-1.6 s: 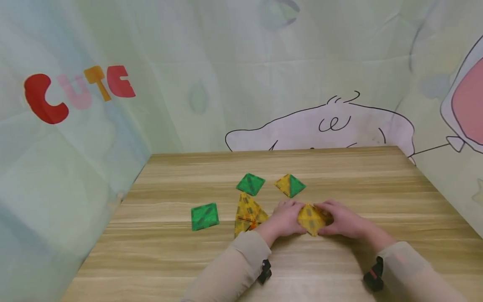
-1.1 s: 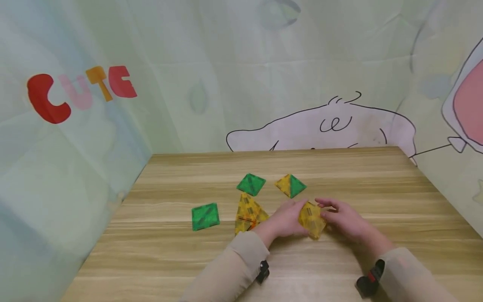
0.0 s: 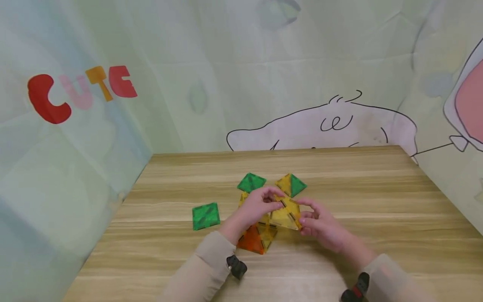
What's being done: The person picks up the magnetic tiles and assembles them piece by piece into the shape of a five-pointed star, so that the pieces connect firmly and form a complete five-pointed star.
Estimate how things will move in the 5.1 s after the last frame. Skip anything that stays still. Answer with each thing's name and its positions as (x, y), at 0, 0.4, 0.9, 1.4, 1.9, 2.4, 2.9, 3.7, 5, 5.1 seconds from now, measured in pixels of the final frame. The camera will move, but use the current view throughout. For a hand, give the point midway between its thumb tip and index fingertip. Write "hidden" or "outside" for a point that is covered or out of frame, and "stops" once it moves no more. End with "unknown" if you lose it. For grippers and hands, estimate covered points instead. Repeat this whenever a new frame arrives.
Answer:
yellow magnetic tile piece: (286, 214) (280, 210) (278, 209) (279, 215) (273, 213) (271, 211) (266, 213) stops
yellow and green magnetic tile piece: (291, 185) (291, 185) (291, 185) (291, 185) (291, 185) (291, 185) (295, 197) (306, 219) (310, 223) (311, 224)
left hand: (274, 199) (263, 200) (257, 205) (257, 213) (257, 216) (257, 216) (257, 214) (269, 208) (295, 221) (295, 221)
right hand: (287, 210) (280, 204) (277, 198) (275, 200) (269, 200) (276, 194) (287, 201) (301, 220) (305, 221) (306, 220)

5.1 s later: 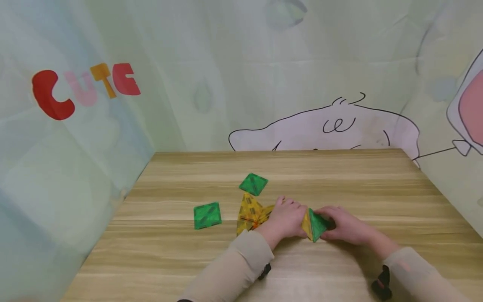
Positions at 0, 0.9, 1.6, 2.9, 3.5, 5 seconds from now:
yellow and green magnetic tile piece: (313, 225) (316, 221) (301, 216) (278, 227) (276, 237) (277, 238)
left hand: (297, 222) (300, 215) (290, 202) (264, 221) (259, 228) (241, 197)
right hand: (307, 221) (313, 210) (302, 202) (281, 226) (278, 239) (266, 187)

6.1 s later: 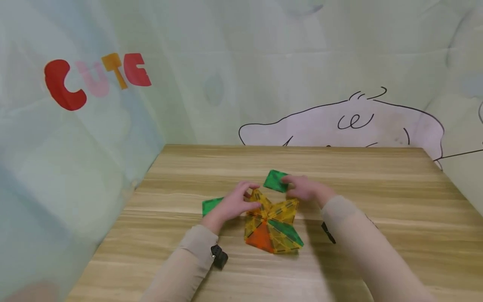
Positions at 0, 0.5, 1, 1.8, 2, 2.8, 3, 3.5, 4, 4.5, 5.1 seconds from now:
green magnetic tile piece: (276, 180) (307, 189) (322, 208) (326, 227) (326, 227) (325, 227) (324, 228) (326, 228) (315, 206) (283, 203) (274, 212)
left hand: (252, 194) (252, 193) (256, 192) (287, 199) (299, 207) (308, 222) (309, 221) (312, 219) (304, 193) (273, 187) (262, 195)
right hand: (274, 186) (305, 195) (319, 215) (324, 222) (321, 222) (322, 223) (321, 223) (324, 213) (316, 191) (285, 188) (272, 194)

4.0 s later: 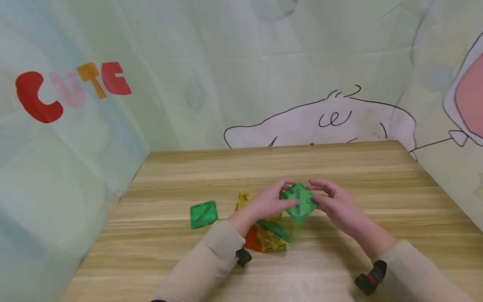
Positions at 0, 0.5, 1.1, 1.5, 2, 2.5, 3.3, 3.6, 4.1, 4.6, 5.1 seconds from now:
green magnetic tile piece: (299, 203) (267, 204) (258, 212) (258, 214) (240, 214) (234, 221) (233, 225) (231, 226) stops
left hand: (288, 192) (258, 187) (247, 196) (243, 198) (224, 205) (216, 214) (212, 220) (208, 213) (200, 209) (197, 213) (198, 213)
right hand: (299, 189) (269, 187) (257, 194) (251, 196) (255, 195) (261, 195) (263, 199) (263, 199) (264, 200) (262, 200) (259, 200)

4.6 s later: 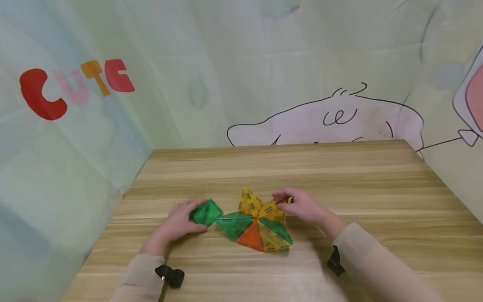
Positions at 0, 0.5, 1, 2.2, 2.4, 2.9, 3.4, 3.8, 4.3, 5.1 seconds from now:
green magnetic tile piece: (206, 213) (207, 215) (212, 200) (246, 185) (249, 185) (283, 186) (309, 201) (322, 213) (320, 217) (322, 222)
left hand: (199, 212) (200, 212) (207, 196) (230, 191) (230, 190) (229, 187) (238, 183) (261, 187) (293, 200) (308, 215)
right hand: (265, 199) (262, 199) (258, 195) (258, 185) (262, 186) (292, 188) (318, 204) (328, 212) (314, 214) (318, 216)

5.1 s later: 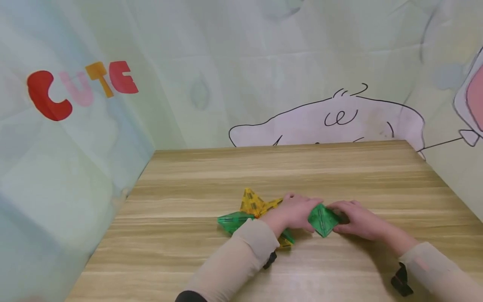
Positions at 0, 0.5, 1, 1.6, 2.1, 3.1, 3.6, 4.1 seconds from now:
green magnetic tile piece: (323, 220) (323, 221) (322, 221) (317, 207) (289, 206) (271, 217) (265, 219) (252, 222)
left hand: (309, 215) (307, 216) (308, 215) (304, 196) (280, 193) (255, 204) (249, 210) (237, 215)
right hand: (319, 216) (319, 216) (318, 208) (315, 196) (290, 195) (265, 200) (258, 201) (260, 202)

